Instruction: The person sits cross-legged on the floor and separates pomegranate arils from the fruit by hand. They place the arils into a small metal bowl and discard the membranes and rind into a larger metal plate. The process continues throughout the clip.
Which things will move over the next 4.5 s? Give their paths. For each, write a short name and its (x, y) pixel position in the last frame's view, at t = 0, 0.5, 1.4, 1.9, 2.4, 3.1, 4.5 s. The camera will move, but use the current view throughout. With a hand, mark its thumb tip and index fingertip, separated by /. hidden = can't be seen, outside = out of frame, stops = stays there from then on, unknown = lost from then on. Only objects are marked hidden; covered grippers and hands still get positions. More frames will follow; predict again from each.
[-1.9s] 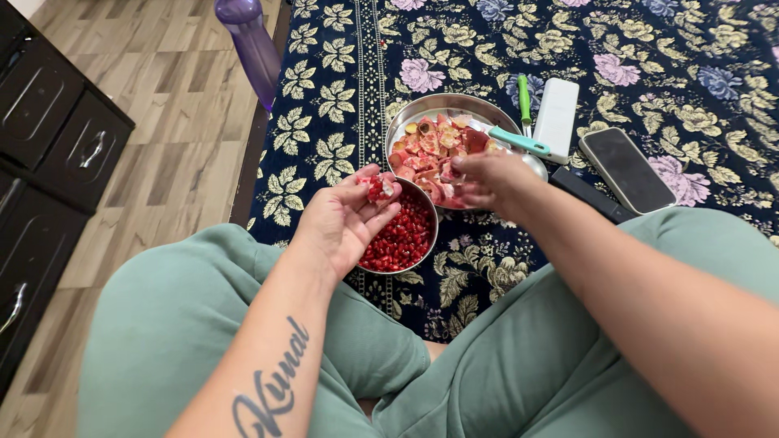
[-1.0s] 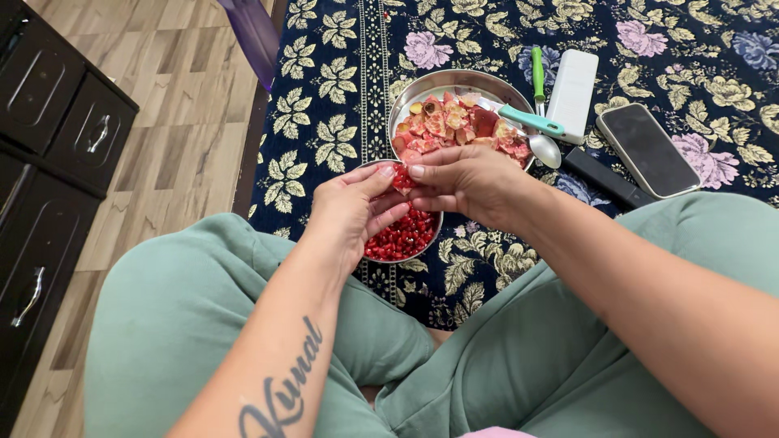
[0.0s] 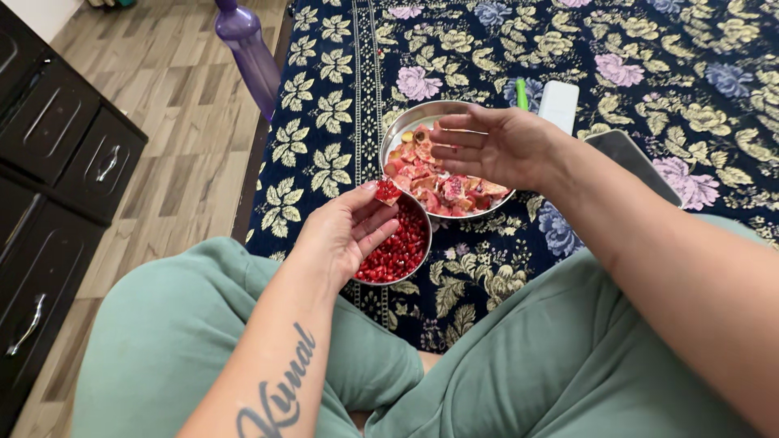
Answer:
small pomegranate piece with red arils: (387, 192) (389, 188) (389, 213) (391, 204) (397, 207) stops
left hand: (368, 188)/(378, 189) (374, 183)/(380, 184) (369, 213)/(375, 213) (384, 205)/(373, 200) (386, 208)/(386, 204) (390, 211)/(386, 206) (396, 217)/(387, 206)
right hand: (469, 107)/(444, 124) (423, 164)/(420, 155) (401, 203)/(398, 209) (403, 200)/(399, 203) (409, 199)/(401, 197) (414, 192)/(405, 191) (409, 204)/(408, 197)

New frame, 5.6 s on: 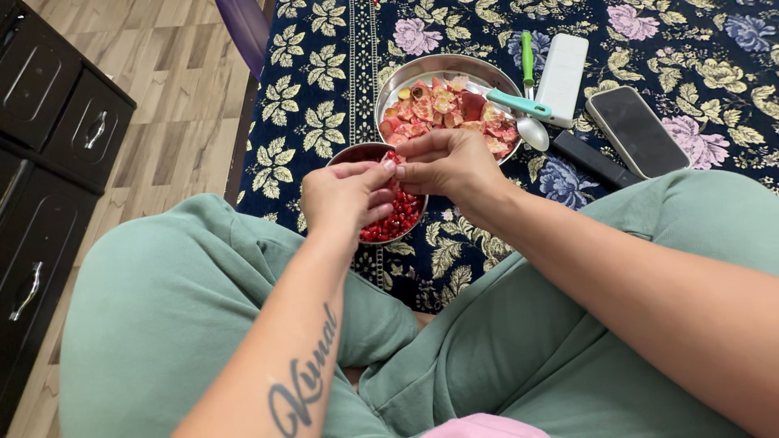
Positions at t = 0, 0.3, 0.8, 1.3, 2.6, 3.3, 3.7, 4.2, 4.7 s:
left hand: (389, 163)/(386, 167) (380, 170)/(380, 165) (375, 159)/(385, 163) (385, 173)/(379, 166) (373, 166)/(374, 144) (378, 167)/(378, 165) (367, 172)/(369, 153) (396, 167)/(384, 165) (377, 168)/(377, 161)
right hand: (401, 166)/(399, 154) (401, 166)/(399, 153) (405, 156)/(394, 146) (407, 160)/(400, 153) (411, 156)/(404, 150) (411, 153)/(402, 150) (413, 158)/(406, 148) (409, 164)/(404, 156) (406, 165)/(403, 159)

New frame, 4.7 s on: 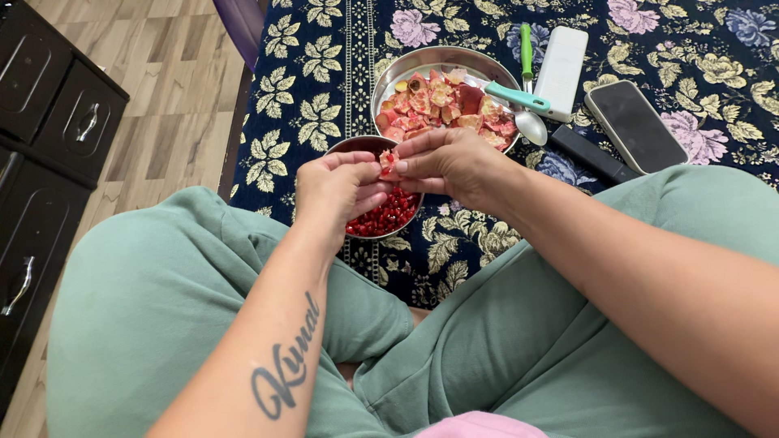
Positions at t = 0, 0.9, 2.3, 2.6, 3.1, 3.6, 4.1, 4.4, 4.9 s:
small pomegranate piece with red arils: (389, 164) (391, 169) (413, 131) (461, 84) hidden hidden hidden hidden hidden
pomegranate chunk with rind and membrane: hidden hidden hidden (445, 143) (445, 143) (445, 143) (445, 143) (445, 143) (443, 125)
left hand: (374, 164)/(374, 157) (379, 164)/(384, 172) (353, 176)/(363, 163) (363, 172)/(358, 162) (378, 168)/(372, 165) (379, 175)/(381, 166) (383, 164)/(378, 158) (394, 107)/(386, 108) (399, 117)/(397, 101)
right hand: (404, 161)/(401, 155) (405, 167)/(402, 161) (424, 130)/(426, 122) (467, 86)/(471, 78) (487, 93)/(487, 88) (484, 96)/(483, 93) (492, 90)/(490, 87) (476, 108)/(473, 105) (443, 143)/(449, 121)

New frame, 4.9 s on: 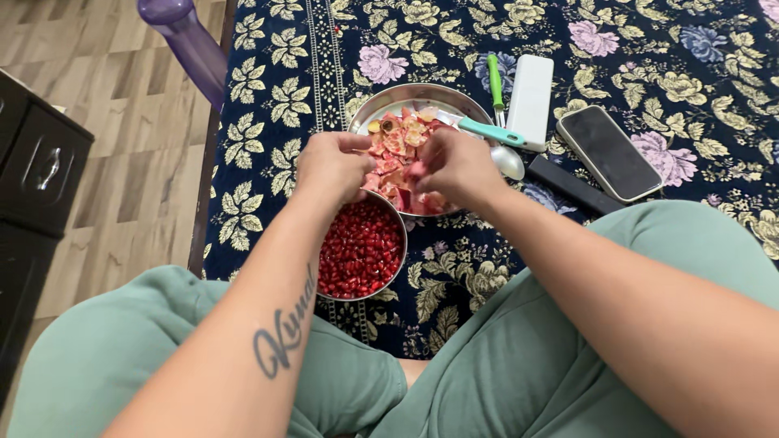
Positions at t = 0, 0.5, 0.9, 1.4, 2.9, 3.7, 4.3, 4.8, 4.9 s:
pomegranate chunk with rind and membrane: (419, 172) (408, 152) (418, 147) (412, 141) (381, 163) (364, 218) (366, 211) (362, 219) (373, 228)
left hand: (372, 165)/(369, 147) (409, 159)/(402, 138) (409, 153)/(406, 147) (409, 151)/(400, 144) (360, 156)/(381, 146) (346, 201)/(352, 202) (331, 211)/(330, 199) (323, 235)/(306, 219) (337, 233)/(310, 208)
right hand: (420, 187)/(424, 164) (416, 155)/(406, 130) (421, 157)/(410, 139) (419, 152)/(414, 140) (422, 189)/(420, 168) (380, 209)/(370, 198) (383, 199)/(367, 180) (378, 205)/(365, 193) (382, 212)/(371, 200)

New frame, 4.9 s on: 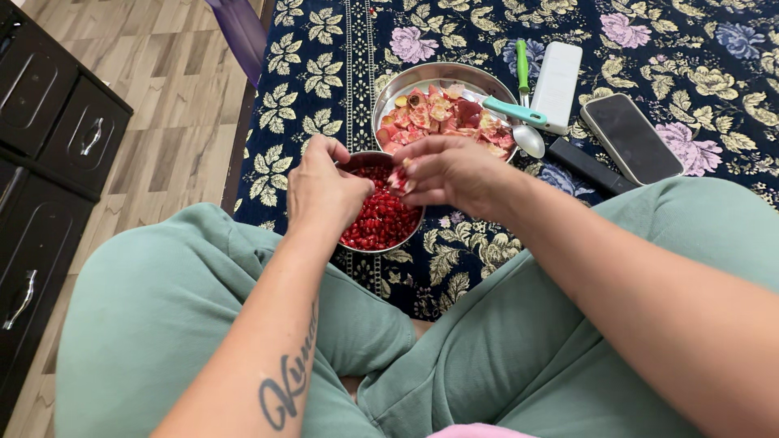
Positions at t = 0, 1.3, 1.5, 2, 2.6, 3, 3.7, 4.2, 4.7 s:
pomegranate chunk with rind and membrane: (399, 179) (462, 115) (463, 114) (478, 105) stops
left hand: (364, 186)/(341, 161) (354, 190)/(371, 184) (350, 195)/(365, 189) (404, 111)/(401, 104) (351, 183)/(356, 169) (351, 200)/(353, 191) (352, 218)/(350, 209) (341, 191)/(348, 167) (377, 233)/(368, 215)
right hand: (409, 166)/(398, 156) (470, 118)/(465, 106) (471, 118)/(464, 106) (485, 105)/(478, 91) (481, 101)/(477, 87) (481, 103)/(477, 88) (484, 104)/(480, 89) (484, 105)/(478, 91) (482, 107)/(474, 92)

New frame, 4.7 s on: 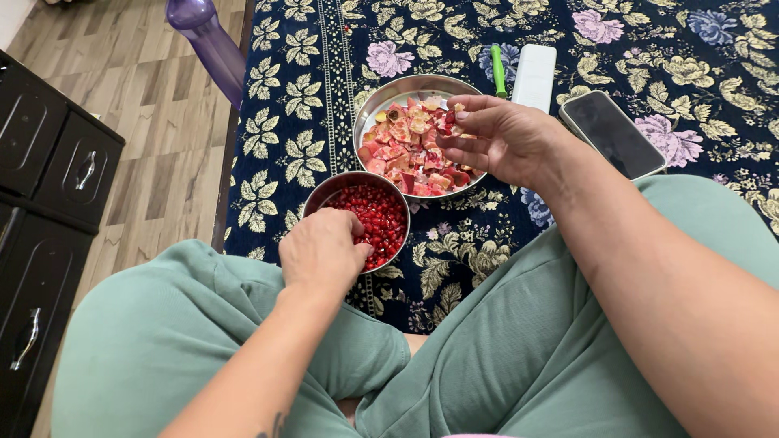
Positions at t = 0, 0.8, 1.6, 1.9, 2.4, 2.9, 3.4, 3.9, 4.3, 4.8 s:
pomegranate chunk with rind and membrane: (453, 118) (452, 120) (445, 129) (412, 156) (424, 129) (419, 142) (378, 192) (402, 186) (438, 159) (388, 195)
left hand: (366, 249)/(356, 231) (354, 222)/(353, 220) (430, 102)/(435, 114) (404, 146)/(399, 149) (403, 114)/(412, 123) (418, 129)/(419, 122) (359, 184)/(367, 183) (363, 167)/(373, 173) (408, 140)/(412, 131) (379, 185)/(376, 175)
right hand: (460, 117)/(451, 103) (460, 117)/(453, 104) (458, 122)/(454, 117) (421, 156)/(416, 140) (442, 128)/(431, 113) (429, 133)/(417, 118) (394, 186)/(376, 172) (414, 188)/(399, 168) (444, 156)/(432, 142) (399, 183)/(387, 180)

